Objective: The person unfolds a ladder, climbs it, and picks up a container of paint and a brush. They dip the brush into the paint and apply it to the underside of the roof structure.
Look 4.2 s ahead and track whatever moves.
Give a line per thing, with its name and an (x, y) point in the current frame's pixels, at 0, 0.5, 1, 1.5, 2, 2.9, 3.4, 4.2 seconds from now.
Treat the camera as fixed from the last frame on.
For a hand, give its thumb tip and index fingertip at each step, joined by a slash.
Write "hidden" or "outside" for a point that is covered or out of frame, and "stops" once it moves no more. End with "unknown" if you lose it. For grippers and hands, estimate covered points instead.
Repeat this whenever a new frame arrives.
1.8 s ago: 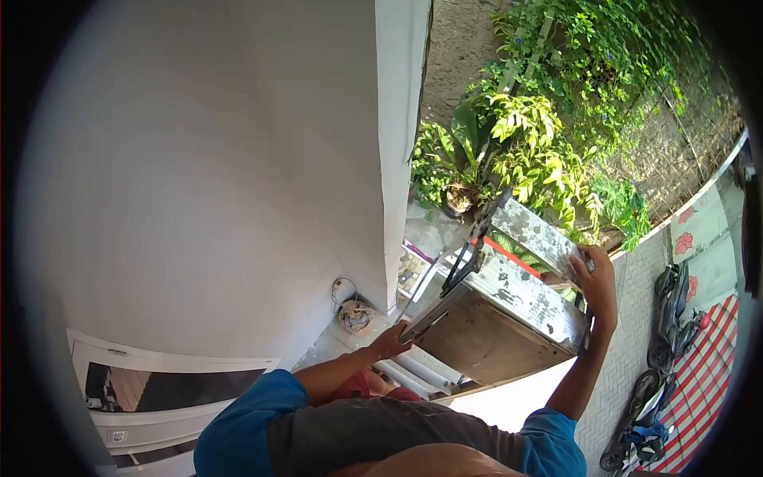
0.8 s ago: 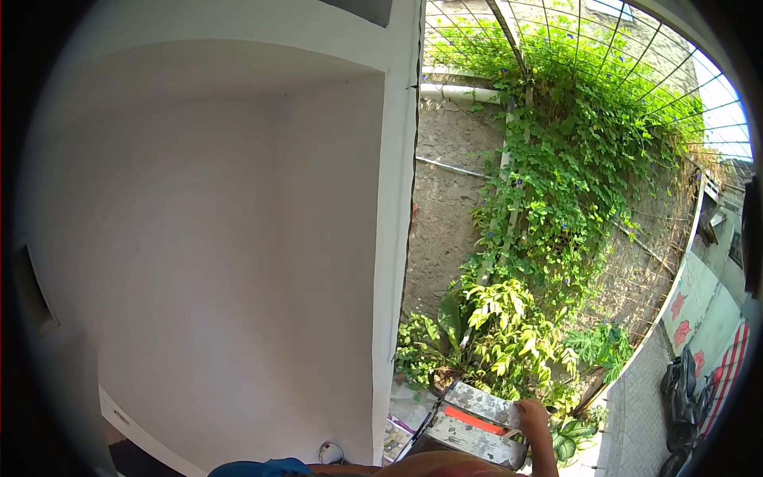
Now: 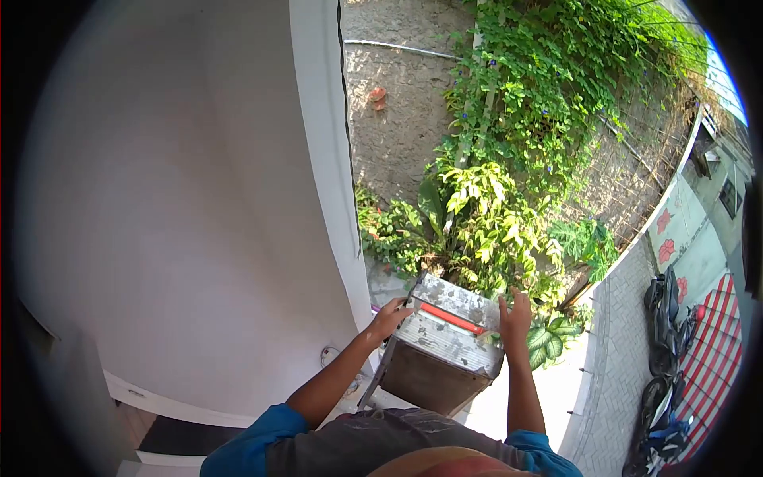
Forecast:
paint-spattered aluminium folding ladder: (448, 332) (447, 323) (454, 319) (454, 301) (459, 295) (464, 312) (451, 315) (453, 273)

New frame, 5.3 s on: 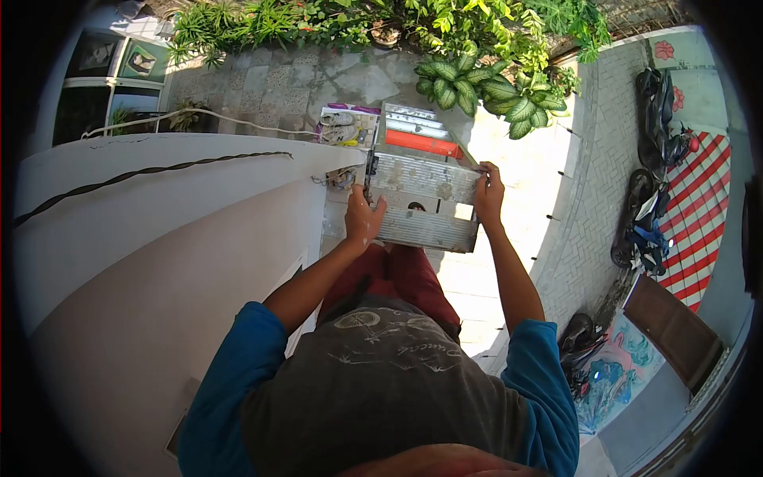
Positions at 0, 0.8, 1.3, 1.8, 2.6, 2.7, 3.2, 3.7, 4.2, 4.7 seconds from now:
paint-spattered aluminium folding ladder: (423, 197) (410, 239) (409, 276) (406, 297) (385, 353) stops
left hand: (383, 198)/(366, 192) (386, 197)/(364, 190) (385, 196)/(363, 188) (385, 193)/(366, 183) (365, 217)/(346, 188) (313, 292)/(291, 250) unknown
right hand: (485, 176)/(482, 164) (483, 174)/(481, 160) (483, 173)/(481, 160) (483, 167)/(482, 156) (455, 170)/(470, 155) (453, 164)/(465, 152) (402, 140)/(412, 129) (408, 145)/(417, 135) (409, 148)/(418, 142) (411, 143)/(419, 143)

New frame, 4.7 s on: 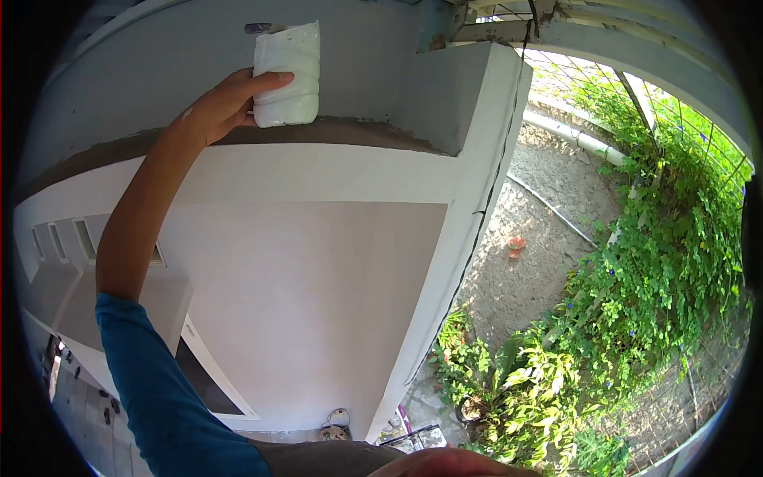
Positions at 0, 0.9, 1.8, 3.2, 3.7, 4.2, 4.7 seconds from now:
cut plastic bottle of white paint: (287, 78) (387, 205) (441, 303) (441, 390) (450, 395) (471, 396) (485, 390)
paintbrush with dark blue handle: (272, 27) (373, 145) (453, 291) (459, 365) (472, 366) (509, 377) (518, 371)
left hand: (289, 73)/(287, 82) (387, 230)/(393, 193) (446, 351)/(451, 299) (440, 416)/(443, 369) (443, 420)/(447, 375) (465, 424)/(473, 384) (473, 417)/(482, 377)
right hand: (443, 448)/(444, 454) (453, 441)/(455, 447) (431, 336)/(434, 293) (457, 372)/(465, 367) (471, 371)/(476, 366) (497, 380)/(504, 373) (508, 374)/(517, 366)

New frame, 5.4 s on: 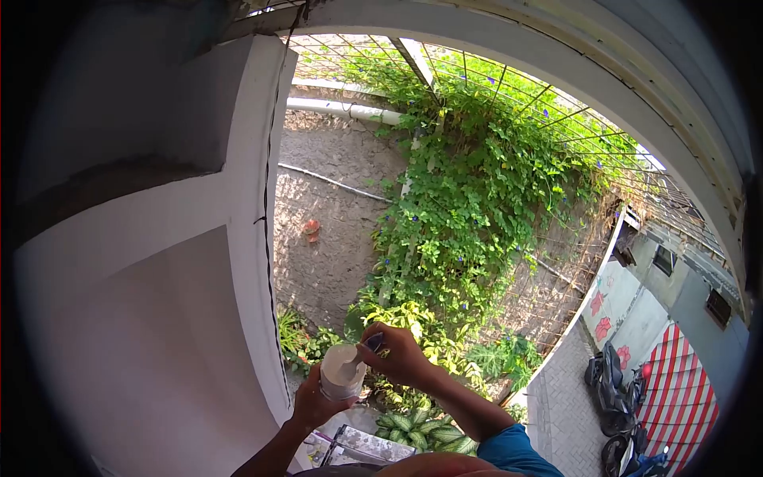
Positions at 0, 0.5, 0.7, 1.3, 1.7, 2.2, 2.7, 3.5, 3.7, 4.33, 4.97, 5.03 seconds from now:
cut plastic bottle of white paint: (342, 372) (324, 371) (318, 370) (318, 370) (307, 359) (298, 325) (295, 301) (276, 329) (280, 329) (281, 333) stops
paintbrush with dark blue handle: (361, 355) (358, 349) (361, 344) (351, 343) (349, 324) (345, 272) (371, 21) hidden hidden hidden (355, 19) (357, 15)
left hand: (357, 402)/(330, 365) (340, 399)/(309, 363) (334, 399)/(301, 361) (334, 400)/(298, 357) (327, 390)/(290, 348) (318, 358)/(280, 312) (313, 337)/(274, 288) (298, 359)/(257, 313) (302, 357)/(261, 312) (301, 361)/(264, 320) stops
right hand: (357, 349)/(363, 343) (365, 332)/(366, 331) (376, 320)/(374, 319) (366, 323)/(364, 321) (377, 300)/(372, 301) (379, 249)/(373, 251) (408, 1)/(404, 14) outside outside (324, 6)/outside outside outside

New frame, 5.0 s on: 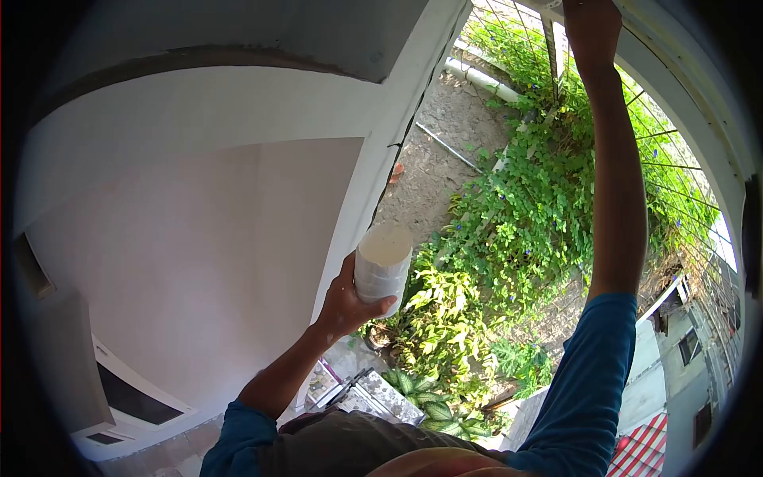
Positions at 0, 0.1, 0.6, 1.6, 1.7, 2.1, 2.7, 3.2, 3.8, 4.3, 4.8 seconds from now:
cut plastic bottle of white paint: (383, 267) (380, 268) hidden hidden hidden (387, 271) (381, 272) (374, 272) (402, 288) (394, 313) (397, 323)
paintbrush with dark blue handle: (554, 5) (559, 3) hidden hidden hidden hidden (623, 3) (599, 50) (554, 121) (428, 291) (425, 305)

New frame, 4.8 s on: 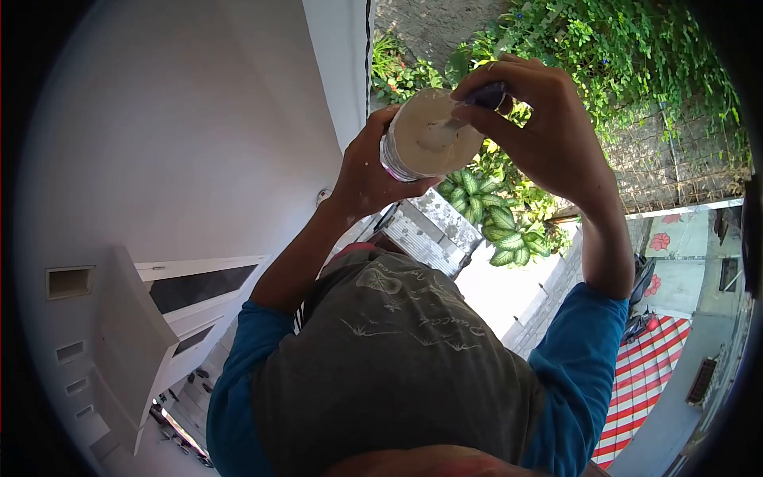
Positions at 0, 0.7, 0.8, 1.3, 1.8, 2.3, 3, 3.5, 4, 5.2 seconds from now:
cut plastic bottle of white paint: (429, 136) (441, 140) (440, 139) (442, 134) (451, 129) (445, 131) (448, 126) (467, 124) (470, 132) (463, 124)
paintbrush with dark blue handle: (465, 112) (483, 124) (476, 134) (474, 124) (495, 121) (491, 120) (522, 99) (534, 98) (505, 125) (508, 117)
left hand: (435, 185)/(405, 107) (450, 192)/(420, 117) (451, 190)/(422, 116) (455, 185)/(426, 112) (463, 177)/(437, 109) (459, 180)/(429, 112) (461, 177)/(428, 106) (469, 167)/(446, 101) (471, 177)/(453, 106) (462, 169)/(446, 100)
right hand: (465, 110)/(464, 95) (476, 119)/(483, 104) (473, 123)/(480, 108) (472, 110)/(482, 100) (491, 109)/(500, 103) (484, 109)/(492, 99) (537, 76)/(534, 76) (549, 82)/(547, 79) (502, 115)/(508, 105) (511, 105)/(516, 96)

